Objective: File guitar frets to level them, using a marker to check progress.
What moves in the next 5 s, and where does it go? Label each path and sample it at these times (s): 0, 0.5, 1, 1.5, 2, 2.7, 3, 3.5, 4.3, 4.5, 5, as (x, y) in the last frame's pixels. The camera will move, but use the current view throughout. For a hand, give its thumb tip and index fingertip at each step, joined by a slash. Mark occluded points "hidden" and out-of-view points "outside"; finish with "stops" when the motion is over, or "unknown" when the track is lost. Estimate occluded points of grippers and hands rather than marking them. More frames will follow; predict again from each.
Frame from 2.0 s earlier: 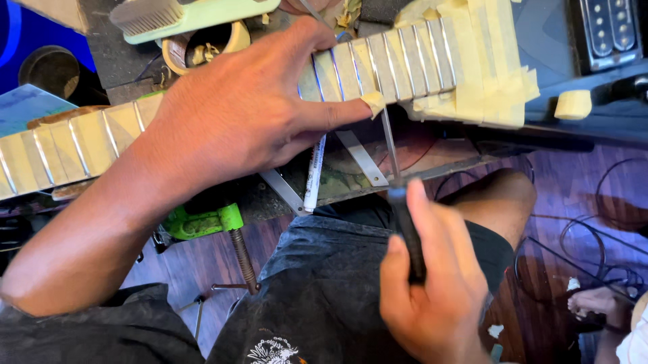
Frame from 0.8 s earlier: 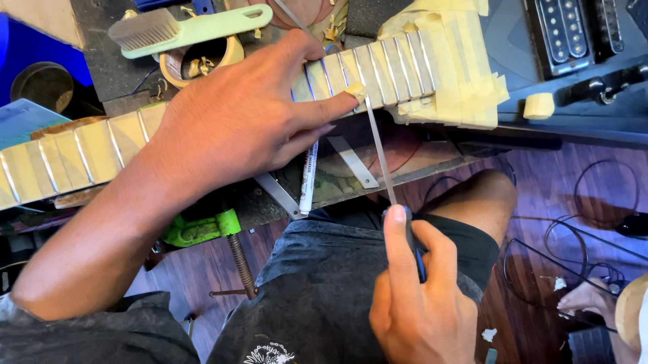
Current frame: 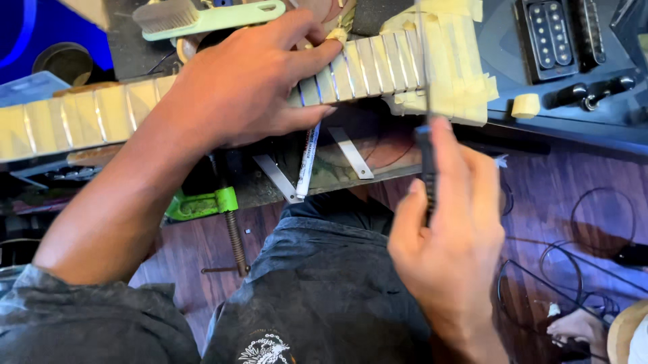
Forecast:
fret file with black and blue handle: (426, 119) (480, 206) (453, 201) (395, 169) (379, 126) (393, 169) (383, 181) (384, 157) (442, 224) (510, 278) (428, 191)
left hand: (324, 115)/(332, 55) (324, 106)/(303, 67) (323, 105)/(303, 66) (328, 113)/(353, 98) (317, 108)/(359, 98) (320, 115)/(351, 95) (323, 111)/(360, 98) (319, 114)/(357, 93) (319, 111)/(331, 49) (323, 111)/(336, 48) (350, 112)/(374, 76)
right hand: (422, 183)/(436, 121) (465, 254)/(501, 211) (446, 245)/(472, 200) (404, 219)/(412, 168) (385, 182)/(392, 132) (390, 218)/(412, 173) (381, 221)/(395, 184) (386, 204)/(407, 167) (438, 252)/(447, 230) (465, 289)/(498, 274) (434, 243)/(452, 198)

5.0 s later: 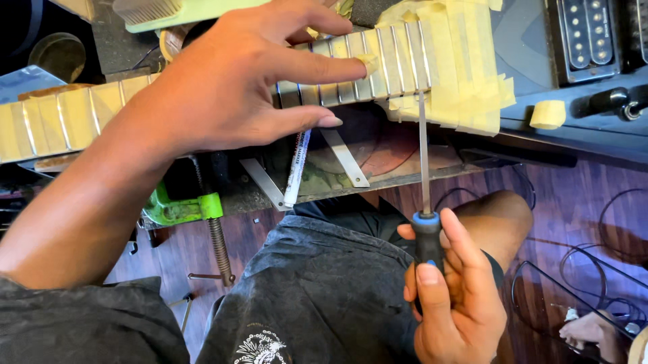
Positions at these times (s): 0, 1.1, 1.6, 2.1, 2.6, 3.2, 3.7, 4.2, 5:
fret file with black and blue handle: (426, 208) (374, 111) (386, 151) (392, 159) (391, 146) (391, 155) (378, 108) (388, 189) (384, 200)
left hand: (336, 121)/(362, 82) (326, 114)/(364, 101) (329, 116)/(365, 93) (314, 124)/(358, 92) (312, 124)/(355, 81) (312, 129)/(360, 96) (313, 123)/(359, 94) (310, 123)/(351, 104) (314, 118)/(357, 102)
right hand: (429, 268)/(453, 217) (383, 182)/(391, 127) (389, 202)/(397, 144) (397, 217)/(411, 160) (400, 192)/(397, 136) (402, 212)/(410, 154) (388, 177)/(404, 117) (393, 238)/(406, 181) (382, 250)/(401, 200)

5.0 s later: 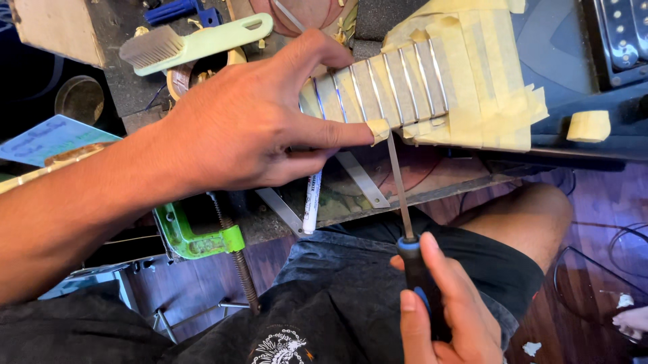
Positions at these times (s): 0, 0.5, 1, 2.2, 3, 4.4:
fret file with black and blue handle: (408, 231) (398, 180) (383, 122) (404, 212) (392, 176) (389, 161)
left hand: (328, 154)/(371, 134) (329, 157)/(371, 128) (327, 150)/(363, 111) (316, 164)/(373, 119) (315, 159)/(363, 112) (316, 161)/(361, 123)
right hand: (411, 284)/(426, 231) (404, 233)/(410, 190) (397, 192)/(397, 122) (409, 257)/(413, 213) (401, 231)/(409, 177) (394, 231)/(398, 172)

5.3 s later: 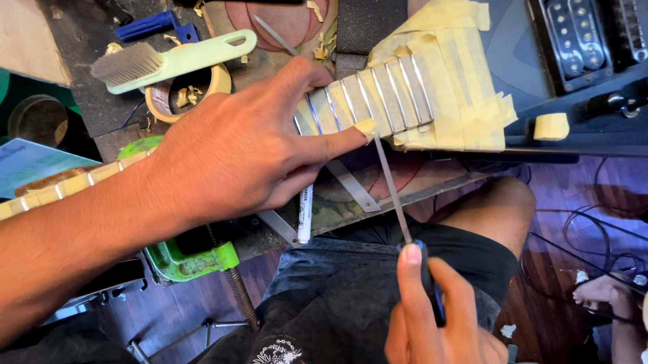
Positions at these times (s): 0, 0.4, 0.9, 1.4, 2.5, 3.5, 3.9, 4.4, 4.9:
fret file with black and blue handle: (407, 237) (403, 232) (383, 153) (375, 130) (413, 236) (381, 139) (409, 224) (411, 230) (433, 213)
left hand: (311, 171)/(363, 127) (311, 169)/(362, 127) (313, 172)/(364, 130) (318, 164)/(357, 128) (314, 177)/(367, 137) (312, 172)/(359, 129) (313, 170)/(365, 131) (310, 171)/(363, 126) (312, 170)/(358, 140)
right hand: (418, 271)/(404, 236) (422, 281)/(401, 231) (395, 229)/(393, 175) (387, 212)/(389, 144) (421, 274)/(424, 233) (390, 209)/(402, 148) (418, 270)/(422, 238) (420, 270)/(421, 230) (445, 267)/(461, 213)

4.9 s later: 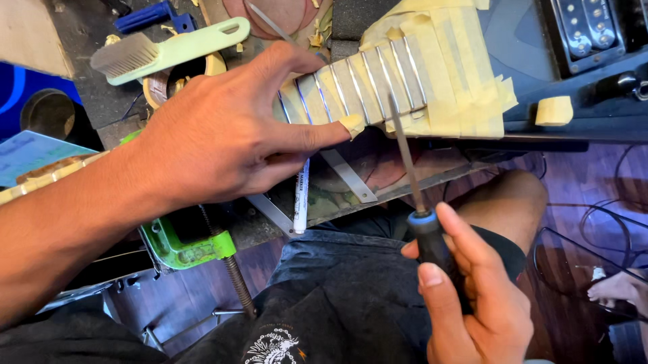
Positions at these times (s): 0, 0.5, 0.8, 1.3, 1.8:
fret file with black and blue handle: (420, 205) (386, 179) (400, 223) (379, 160) (393, 170)
right hand: (430, 259)/(449, 205) (401, 230)/(402, 189) (409, 264)/(410, 218) (394, 218)/(396, 174) (406, 229)/(416, 173)

